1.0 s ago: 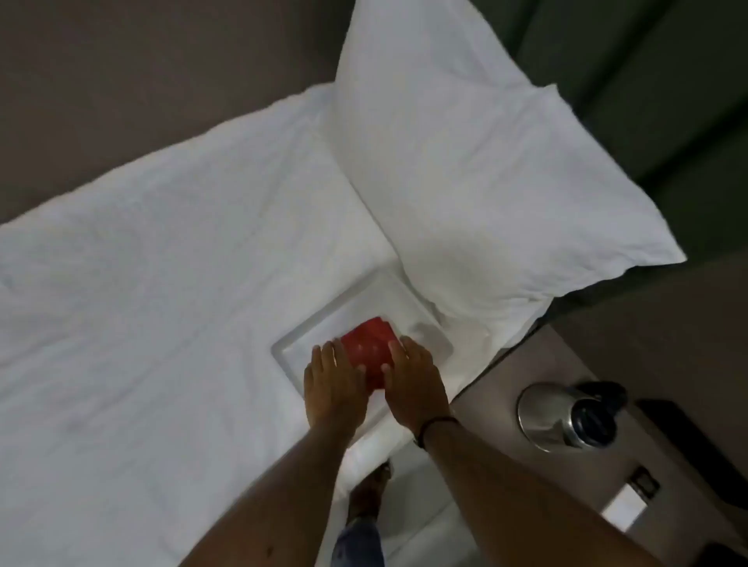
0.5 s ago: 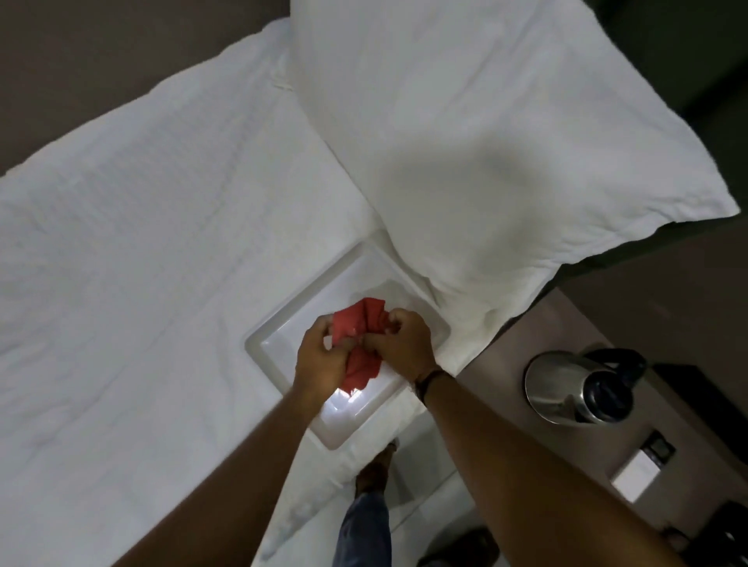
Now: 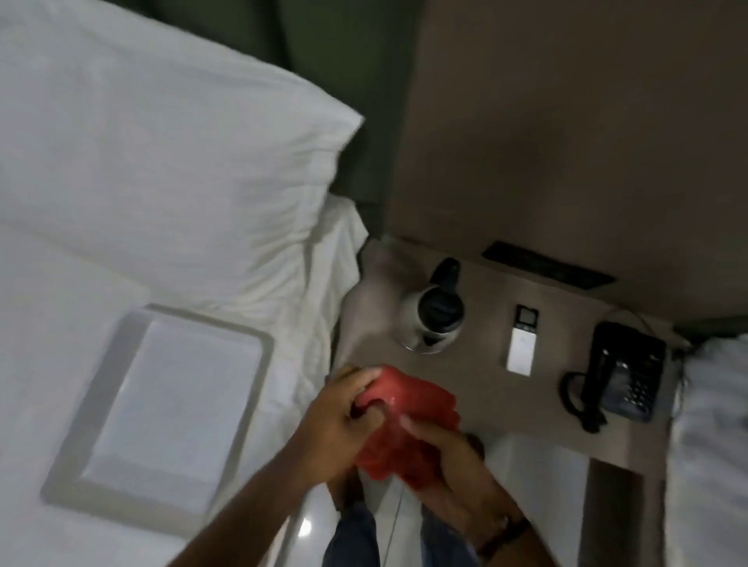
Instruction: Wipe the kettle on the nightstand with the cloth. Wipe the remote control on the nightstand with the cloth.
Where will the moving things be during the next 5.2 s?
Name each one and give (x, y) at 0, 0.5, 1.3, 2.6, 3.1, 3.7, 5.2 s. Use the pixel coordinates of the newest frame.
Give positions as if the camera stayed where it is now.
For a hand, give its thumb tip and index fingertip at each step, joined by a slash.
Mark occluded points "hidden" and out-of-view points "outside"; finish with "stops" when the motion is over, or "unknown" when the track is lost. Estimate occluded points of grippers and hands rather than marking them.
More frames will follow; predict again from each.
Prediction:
red cloth: (406, 423) (519, 347) (462, 315) (512, 411) (487, 322) (511, 380) (532, 319)
left hand: (382, 400)/(386, 370) (450, 339)/(435, 284) (441, 332)/(432, 287) (496, 357)/(474, 306) (465, 317)/(434, 281) (486, 330)/(469, 289) (512, 376)/(493, 334)
right hand: (390, 428)/(378, 408) (517, 341)/(515, 328) (452, 316)/(459, 292) (531, 402)/(515, 399) (485, 328)/(482, 313) (520, 377)/(506, 369) (511, 329)/(518, 307)

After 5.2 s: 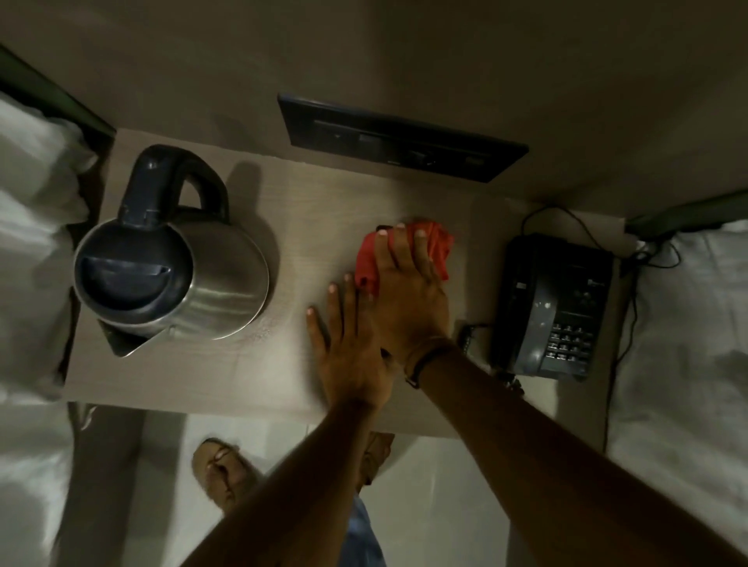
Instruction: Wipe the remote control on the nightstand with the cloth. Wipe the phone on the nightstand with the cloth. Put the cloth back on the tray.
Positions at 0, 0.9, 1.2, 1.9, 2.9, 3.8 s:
red cloth: (401, 255) (549, 271) (543, 317) (735, 313) (649, 475) outside
left hand: (394, 343)/(356, 284) (545, 372)/(491, 311) (541, 359)/(504, 309) (556, 371)/(489, 307) (501, 374)/(524, 348) outside
right hand: (361, 279)/(382, 235) (525, 298)/(536, 246) (508, 357)/(527, 301) (727, 309)/(695, 292) (709, 440)/(630, 399) outside

